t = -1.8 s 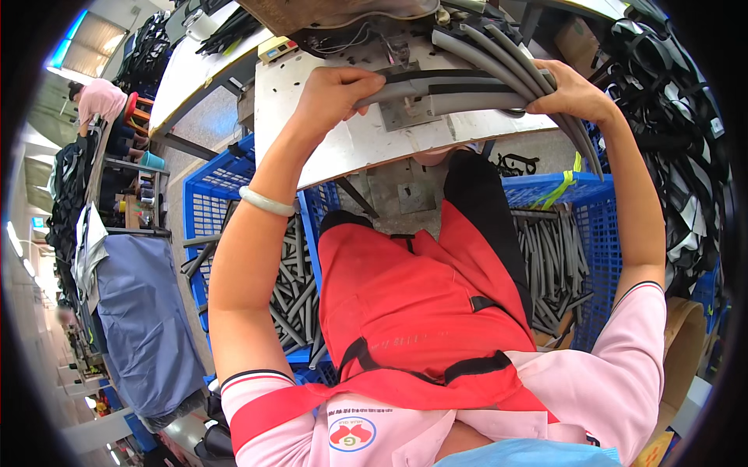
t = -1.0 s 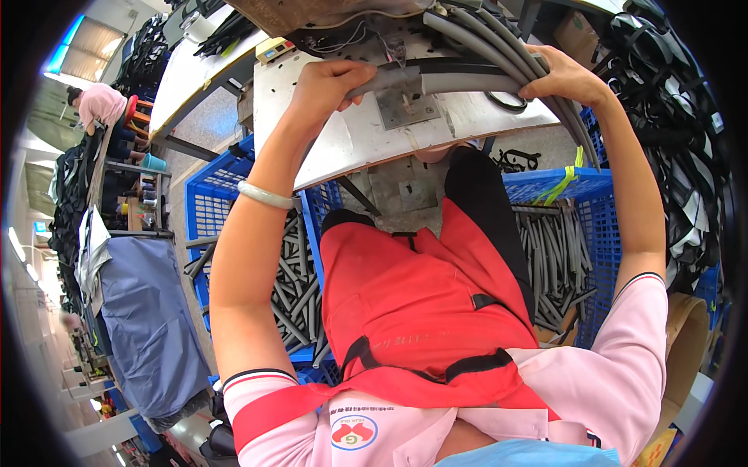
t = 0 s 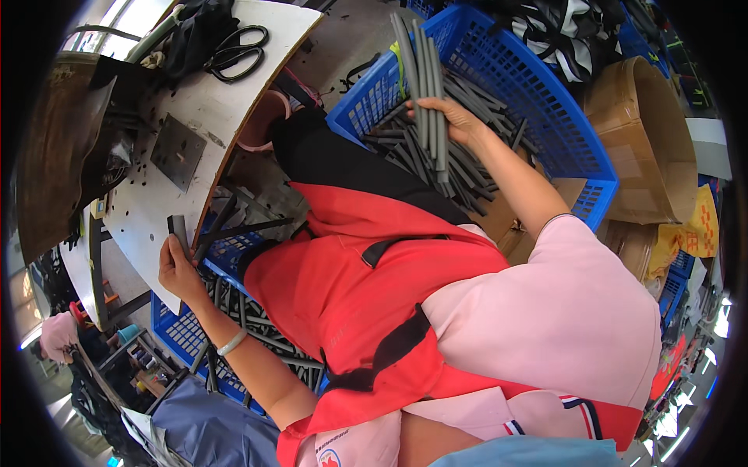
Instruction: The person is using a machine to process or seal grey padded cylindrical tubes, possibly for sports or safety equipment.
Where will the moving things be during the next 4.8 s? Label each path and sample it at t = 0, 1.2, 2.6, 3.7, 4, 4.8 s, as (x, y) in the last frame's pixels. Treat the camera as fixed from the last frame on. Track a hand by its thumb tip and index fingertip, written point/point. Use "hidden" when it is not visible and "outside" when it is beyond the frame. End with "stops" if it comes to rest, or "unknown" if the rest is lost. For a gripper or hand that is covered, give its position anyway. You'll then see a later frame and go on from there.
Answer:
long grey padded strip with black edge: (179, 237) (262, 205) (186, 190) (182, 235) (221, 181) (163, 168)
bundle of grey padded tubes: hidden hidden hidden (222, 87) (253, 192) (223, 38)
left hand: (171, 237)/(176, 235) (251, 205)/(251, 199) (171, 204)/(174, 197) (151, 187)/(157, 188) (203, 179)/(216, 180) (154, 173)/(162, 168)
right hand: (420, 99)/(410, 101) (372, 154)/(363, 141) (213, 134)/(195, 129) (207, 157)/(190, 156) (250, 239)/(251, 237) (211, 77)/(190, 58)

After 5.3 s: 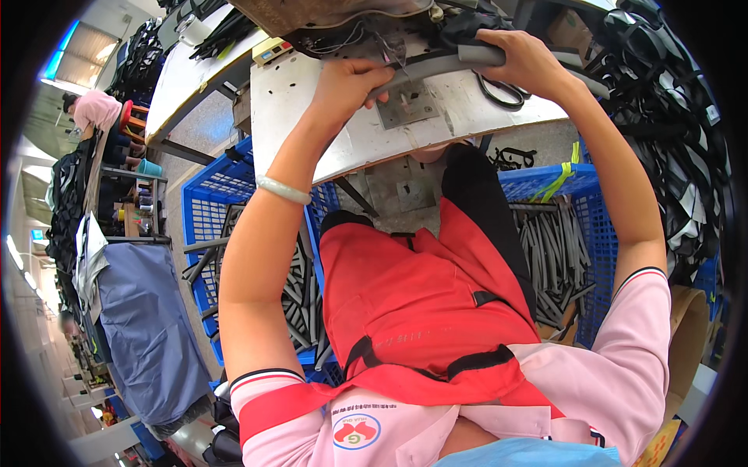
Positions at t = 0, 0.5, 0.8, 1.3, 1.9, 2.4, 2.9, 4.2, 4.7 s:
long grey padded strip with black edge: (392, 78) (437, 147) (347, 206) (409, 138) (403, 92) (391, 77) (440, 152) (387, 79) (431, 157)
bundle of grey padded tubes: (514, 58) (440, 193) (492, 124) (520, 93) (517, 66) (504, 47) (447, 197) (507, 54) (445, 209)
left hand: (393, 72)/(394, 77) (442, 118)/(439, 125) (388, 169)/(392, 179) (416, 145)/(411, 130) (399, 89)/(396, 87) (391, 70)/(393, 73) (446, 131)/(441, 132) (381, 73)/(381, 77) (448, 139)/(439, 136)
right hand: (484, 68)/(478, 36) (401, 213)/(398, 204) (492, 137)/(486, 104) (517, 113)/(508, 68) (503, 89)/(500, 49) (491, 68)/(488, 24) (410, 210)/(404, 204) (498, 74)/(497, 35) (408, 224)/(401, 216)

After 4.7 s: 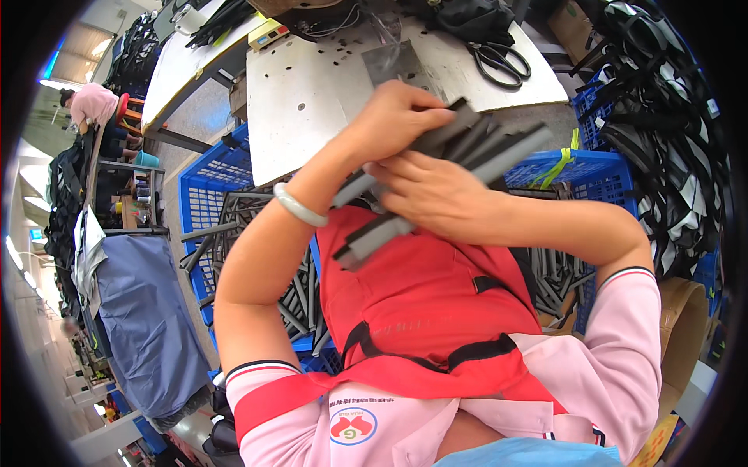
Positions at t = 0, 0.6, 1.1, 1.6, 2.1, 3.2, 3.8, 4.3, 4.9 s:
long grey padded strip with black edge: (430, 135) (402, 108) (387, 69) (385, 64) (379, 58) (335, 126) (389, 203) (371, 225) (397, 250)
bundle of grey padded tubes: (444, 187) (530, 85) (520, 53) (513, 48) (512, 41) (571, 112) (573, 199) (534, 242) hidden
left hand: (447, 117)/(438, 115) (395, 105)/(391, 104) (375, 67)/(376, 67) (373, 60)/(376, 61) (368, 52)/(373, 57) (345, 95)/(351, 105) (395, 199)/(394, 198) (397, 216)/(391, 213) (508, 252)/(511, 240)
right hand: (406, 203)/(400, 194) (524, 109)/(518, 65) (507, 73)/(500, 46) (502, 66)/(496, 42) (497, 56)/(494, 36) (555, 95)/(551, 82) (557, 212)/(557, 203) (514, 261)/(526, 245) (456, 248)/(443, 225)

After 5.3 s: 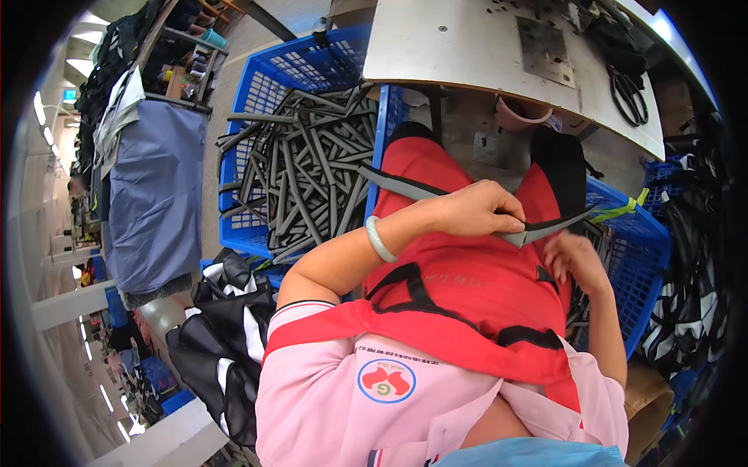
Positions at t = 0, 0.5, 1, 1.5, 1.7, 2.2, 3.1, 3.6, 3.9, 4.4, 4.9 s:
long grey padded strip with black edge: (467, 210) (527, 188) (556, 61) (550, 44) (545, 29) (562, 127) (550, 48) (544, 32) (492, 70) (476, 124) (519, 152)
bundle of grey padded tubes: hidden hidden hidden hidden hidden (546, 157) (642, 92) (638, 78) (602, 121) (605, 130) (586, 176)
left hand: (520, 228)/(518, 225) (534, 177)/(531, 181) (559, 54)/(552, 57) (555, 36)/(549, 40) (546, 22)/(543, 27) (586, 109)/(577, 108) (552, 41)/(544, 43) (547, 25)/(542, 30) (550, 54)/(541, 51) (517, 109)/(513, 117) (523, 159)/(508, 157)
right hand: (562, 241)/(555, 251) (560, 199)/(568, 181) (595, 86)/(596, 66) (591, 69)/(590, 47) (587, 53)/(586, 29) (483, 151)/(476, 135) (618, 87)/(620, 61) (615, 72)/(618, 50) (572, 121)/(565, 94) (578, 133)/(576, 116) (573, 189)/(574, 155)

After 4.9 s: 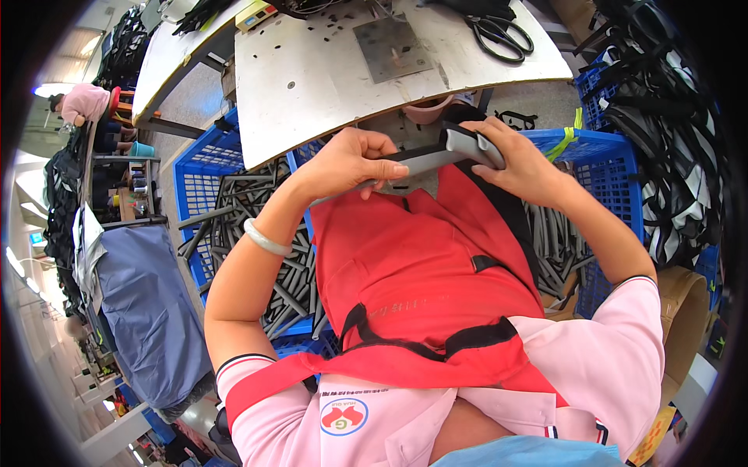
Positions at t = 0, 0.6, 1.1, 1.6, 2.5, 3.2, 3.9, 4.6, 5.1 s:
long grey padded strip with black edge: (403, 166) (394, 83) (385, 44) (345, 44) (279, 131) (279, 134) (354, 108) (304, 123) (323, 73)
bundle of grey padded tubes: (485, 149) (514, 66) (492, 29) (491, 18) (550, 212) hidden hidden hidden hidden
black scissors: (492, 32) (492, 32) (492, 32) (492, 32) (492, 32) (483, 46) (418, 135) (469, 41) (490, 30)
left hand: (406, 172)/(395, 175) (393, 76)/(391, 78) (382, 36)/(381, 40) (353, 22)/(360, 25) (313, 87)/(312, 87) (324, 82)/(321, 83) (356, 93)/(360, 89) (368, 67)/(368, 66) (389, 29)/(388, 31)
right hand: (479, 168)/(463, 136) (496, 77)/(494, 52) (475, 42)/(471, 13) (480, 28)/outside (541, 203)/(552, 195) (503, 70)/(501, 55) (417, 172)/(430, 138) (481, 54)/(485, 37) (496, 39)/(496, 30)

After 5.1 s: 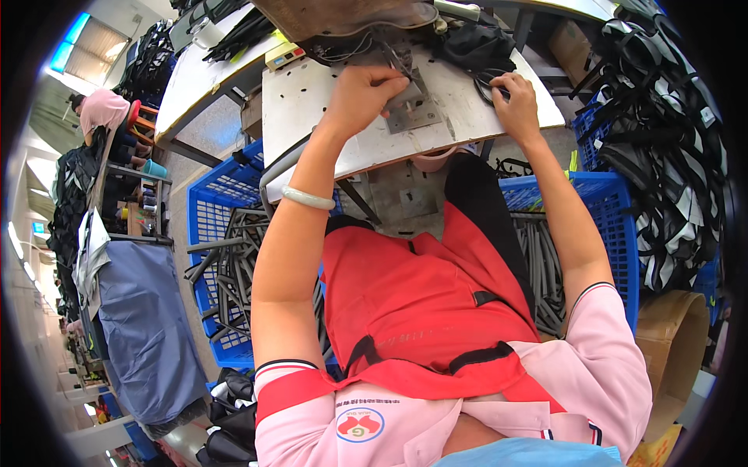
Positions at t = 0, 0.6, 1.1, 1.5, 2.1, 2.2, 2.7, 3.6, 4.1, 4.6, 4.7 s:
long grey padded strip with black edge: (345, 123) (425, 206) (411, 147) (404, 102) (398, 79) (364, 88) (332, 176) (397, 268) (401, 184) (404, 103) (403, 100)
bundle of grey padded tubes: hidden hidden hidden hidden hidden (485, 73) (418, 180) (477, 229) (512, 154) (512, 89) (509, 87)
left hand: (403, 86)/(402, 86) (443, 159)/(440, 162) (402, 145)/(401, 147) (402, 97)/(402, 99) (392, 73)/(393, 76) (380, 80)/(380, 81) (416, 138)/(415, 141) (421, 264)/(415, 265) (402, 172)/(402, 185) (404, 97)/(403, 101) (404, 93)/(403, 98)
right hand: (495, 91)/(495, 83) (419, 211)/(406, 190) (461, 139)/(457, 122) (460, 95)/(458, 77) (454, 75)/(449, 53) (461, 87)/(458, 68) (382, 215)/(381, 207) (471, 247)/(464, 220) (477, 166)/(472, 141) (477, 97)/(473, 71) (475, 93)/(472, 67)

